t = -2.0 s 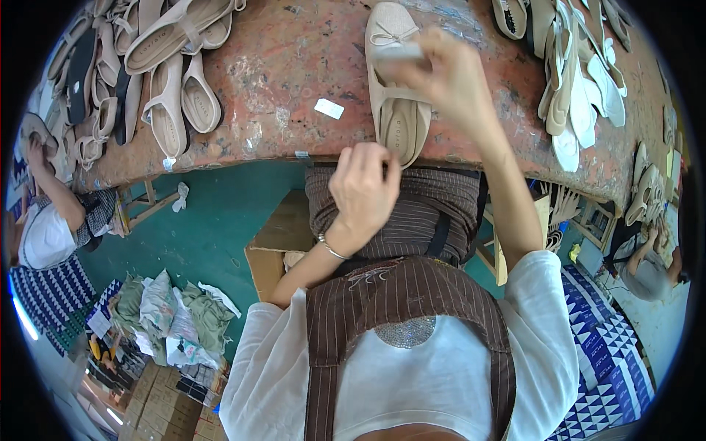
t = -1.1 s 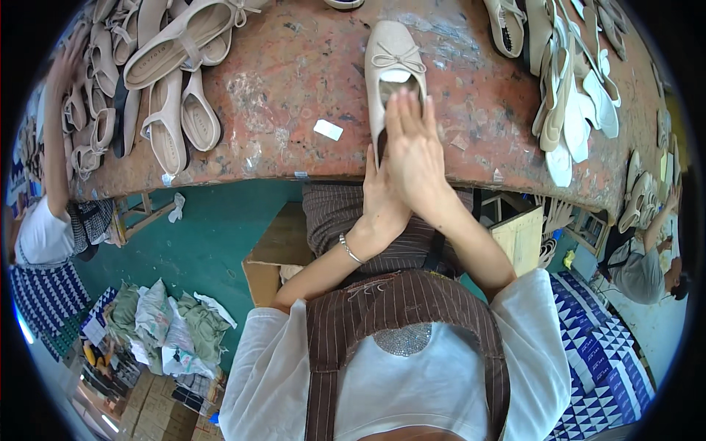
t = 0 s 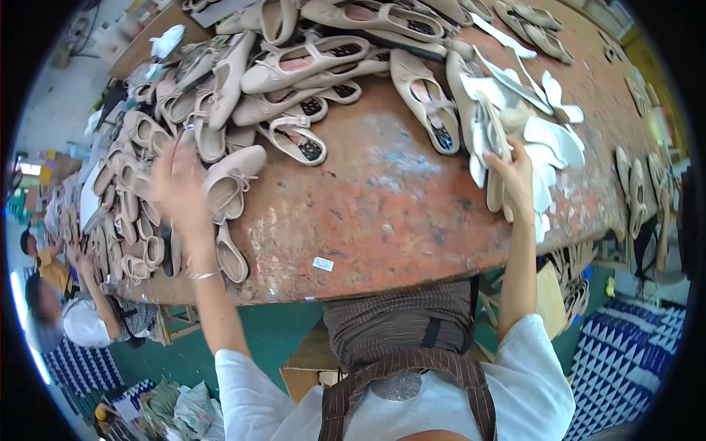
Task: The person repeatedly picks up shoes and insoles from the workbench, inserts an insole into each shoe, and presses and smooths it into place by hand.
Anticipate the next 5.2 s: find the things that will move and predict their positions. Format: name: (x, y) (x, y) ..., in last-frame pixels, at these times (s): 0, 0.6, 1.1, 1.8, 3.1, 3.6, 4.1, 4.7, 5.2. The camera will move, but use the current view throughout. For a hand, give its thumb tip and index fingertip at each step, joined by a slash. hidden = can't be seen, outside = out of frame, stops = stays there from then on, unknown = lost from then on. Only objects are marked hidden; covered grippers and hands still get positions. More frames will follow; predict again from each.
beige ballet flat with bow and strap: (306, 64) (345, 157) (360, 259) (356, 259) (374, 236) (377, 228) (371, 222) (369, 216) (105, 168)
beige insole with white underside: (489, 138) (534, 164) (425, 248) (371, 256) (376, 259) (375, 226) (365, 219) hidden hidden
left hand: (192, 158)/(174, 145) (323, 153)/(320, 146) (323, 276)/(297, 264) (334, 275)/(307, 263) (395, 299)/(387, 295) (402, 292)/(397, 267) (395, 290)/(393, 270) (395, 281)/(388, 263) (142, 176)/(127, 167)
right hand: (483, 152)/(498, 139) (555, 152)/(521, 136) (414, 266)/(399, 250) (355, 271)/(347, 270) (390, 270)/(379, 245) (381, 238)/(376, 212) (369, 242)/(370, 217) (362, 221)/(361, 209) (513, 167)/(519, 144)

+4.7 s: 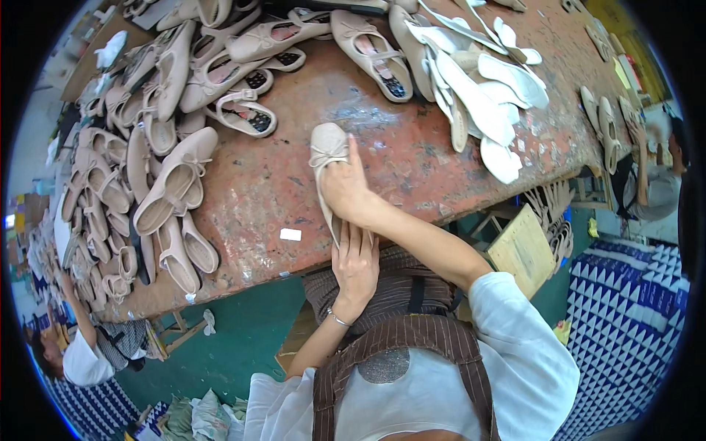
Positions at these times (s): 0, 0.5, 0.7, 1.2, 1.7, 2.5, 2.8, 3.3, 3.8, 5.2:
beige ballet flat with bow and strap: (333, 179) (72, 182) (84, 190) hidden hidden hidden hidden hidden hidden hidden
beige ballet flat with bow and strap: (173, 68) (173, 68) (169, 68) (326, 228) (334, 212) (332, 219) (335, 220) (331, 209) (344, 181) (335, 177)
beige insole with white underside: hidden (481, 130) (460, 132) (486, 137) (385, 204) (345, 214) (348, 217) (342, 200) (354, 212) hidden
left hand: (371, 241)/(360, 223) (106, 180)/(91, 175) (172, 98)/(153, 86) (369, 213)/(346, 191) (294, 228)/(273, 218) (303, 234)/(290, 231) (291, 230)/(290, 233) (289, 232)/(290, 237) (387, 251)/(376, 226) (380, 242)/(370, 222)
right hand: (327, 184)/(325, 173) (475, 112)/(478, 88) (469, 122)/(477, 110) (498, 136)/(489, 111) (380, 220)/(365, 212) (337, 233)/(332, 233) (337, 240)/(310, 239) (356, 199)/(346, 192) (366, 221)/(350, 203) (336, 186)/(336, 179)

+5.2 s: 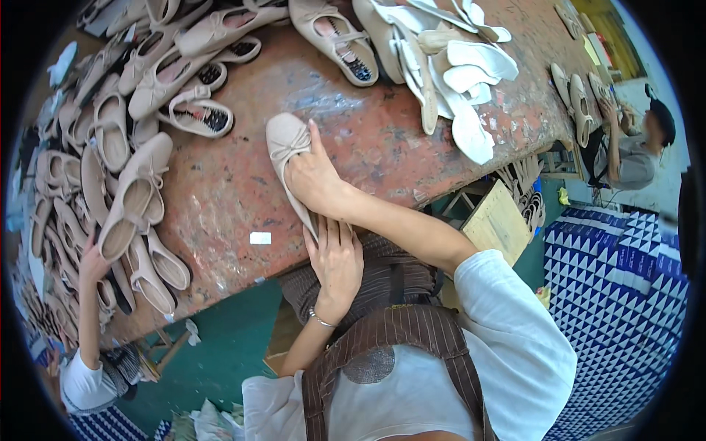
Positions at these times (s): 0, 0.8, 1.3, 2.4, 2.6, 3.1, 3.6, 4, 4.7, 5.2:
beige ballet flat with bow and strap: (194, 112) (192, 124) (295, 205) (299, 222) (298, 221) (302, 220) (304, 218) (299, 185) (309, 173) (305, 177)
beige insole with white underside: hidden (473, 51) (468, 105) (308, 213) (306, 217) (311, 218) (307, 217) (295, 185) (297, 173) (297, 180)
left hand: (352, 234)/(340, 215) (197, 140)/(170, 140) (253, 228)/(255, 195) (287, 250)/(245, 240) (284, 247)/(248, 240) (261, 239)/(254, 239) (253, 239)/(252, 239) (284, 242)/(275, 242) (349, 236)/(335, 211) (350, 240)/(337, 216)
right hand: (301, 181)/(299, 173) (491, 60)/(492, 51) (499, 94)/(460, 90) (312, 231)/(293, 230) (309, 232)/(288, 235) (313, 234)/(288, 237) (320, 240)/(293, 239) (298, 147)/(289, 129) (308, 179)/(298, 154) (306, 197)/(293, 168)

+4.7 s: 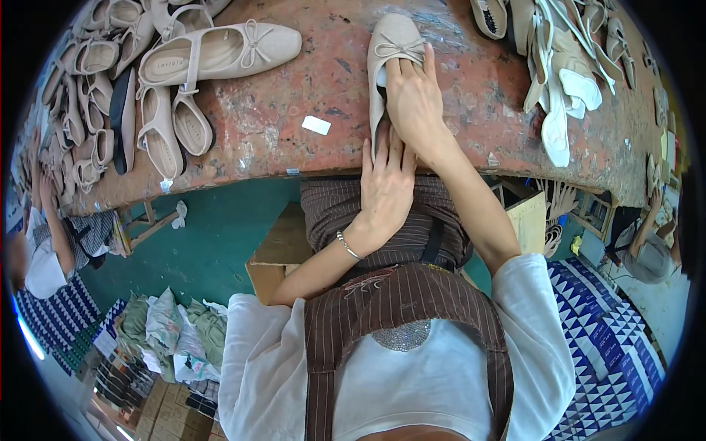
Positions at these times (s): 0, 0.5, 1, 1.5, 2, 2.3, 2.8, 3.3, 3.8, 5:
beige ballet flat with bow and strap: (393, 88) (389, 89) (380, 94) (274, 70) hidden hidden hidden hidden hidden hidden
beige insole with white underside: (385, 79) (387, 85) (382, 101) (258, 79) hidden hidden hidden hidden hidden hidden
beige ballet flat with bow and strap: (218, 54) (218, 54) (218, 54) (200, 58) (99, 43) hidden hidden hidden hidden hidden
beige ballet flat with bow and strap: hidden hidden hidden hidden hidden hidden hidden (377, 87) (366, 113) (363, 115)
beige insole with white underside: hidden hidden hidden hidden (628, 139) (586, 100) (509, 133) (519, 126) (438, 108) (383, 117)
left hand: (407, 167)/(405, 136) (406, 172)/(404, 142) (383, 150)/(373, 131) (225, 93)/(226, 76) unknown
right hand: (394, 91)/(395, 62) (388, 106)/(389, 71) (474, 95)/(459, 74) (572, 101)/(570, 74) (651, 132)/(641, 113) (610, 102)/(582, 72) (546, 114)/(497, 98) (539, 118)/(503, 105) (418, 126)/(400, 115) (353, 149)/(323, 134)

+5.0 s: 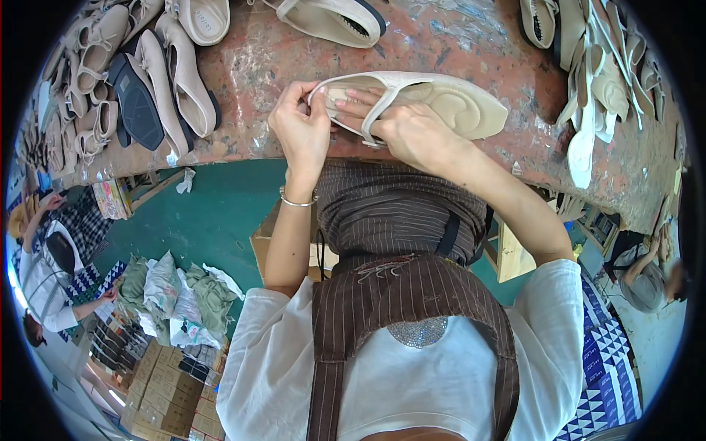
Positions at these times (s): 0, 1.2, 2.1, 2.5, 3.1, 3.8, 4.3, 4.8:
beige ballet flat with bow and strap: (395, 101) (429, 78) (412, 66) hidden hidden hidden hidden hidden
beige insole with white underside: (417, 108) (431, 77) hidden hidden hidden hidden hidden hidden
beige ballet flat with bow and strap: (322, 15) (322, 15) (322, 15) (322, 15) (290, 5) (367, 39) stops
beige insole with white underside: hidden hidden hidden (599, 86) (603, 101) (607, 131) (560, 181) (506, 147)
beige insole with white underside: hidden hidden hidden (591, 59) (589, 72) (612, 96) (573, 103) (582, 126)
left hand: (317, 89)/(318, 88) (432, 166)/(437, 137) (424, 158)/(426, 137) (59, 108)/(65, 98) (294, 13)/(291, 11) (612, 114)/(605, 116) (559, 108)/(578, 83) (503, 130)/(500, 126)
right hand: (380, 137)/(351, 117) (437, 99)/(440, 69) (412, 75)/(411, 69) (619, 109)/(614, 109) (612, 111)/(611, 91) (583, 131)/(587, 113) (549, 184)/(551, 174) (513, 169)/(527, 121)

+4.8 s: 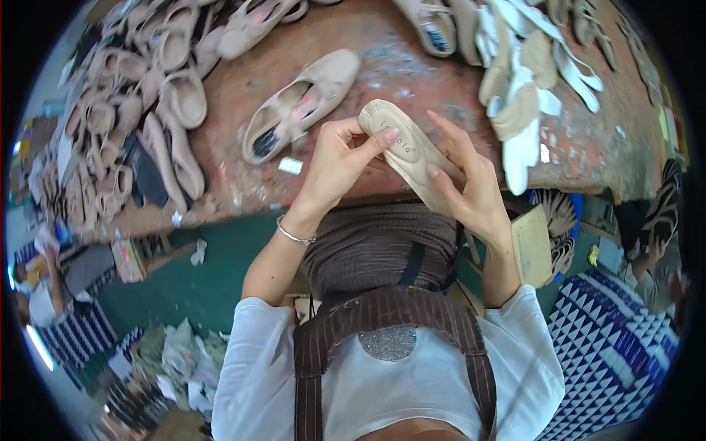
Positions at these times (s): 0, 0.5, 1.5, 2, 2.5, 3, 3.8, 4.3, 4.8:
beige ballet flat with bow and strap: (301, 105) (301, 105) (301, 105) (315, 138) (319, 155) (316, 157) (319, 159) (335, 121) (322, 118)
beige insole with white underside: (414, 154) (344, 180) (357, 182) (428, 128) (336, 148) (327, 155) (329, 155) (329, 114) (317, 126)
left hand: (397, 139)/(402, 138) (332, 176)/(336, 175) (323, 181)/(324, 209) (311, 169)/(304, 162) (284, 175)/(257, 158) (283, 175)/(262, 160) (264, 158)/(264, 162) (337, 186)/(327, 195) (366, 182)/(356, 153)
right hand: (432, 172)/(429, 124) (351, 209)/(345, 145) (350, 209)/(335, 164) (410, 152)/(394, 130) (316, 166)/(314, 163) (300, 173)/(294, 170) (317, 182)/(305, 171) (317, 79)/(351, 35) (329, 136)/(308, 108)

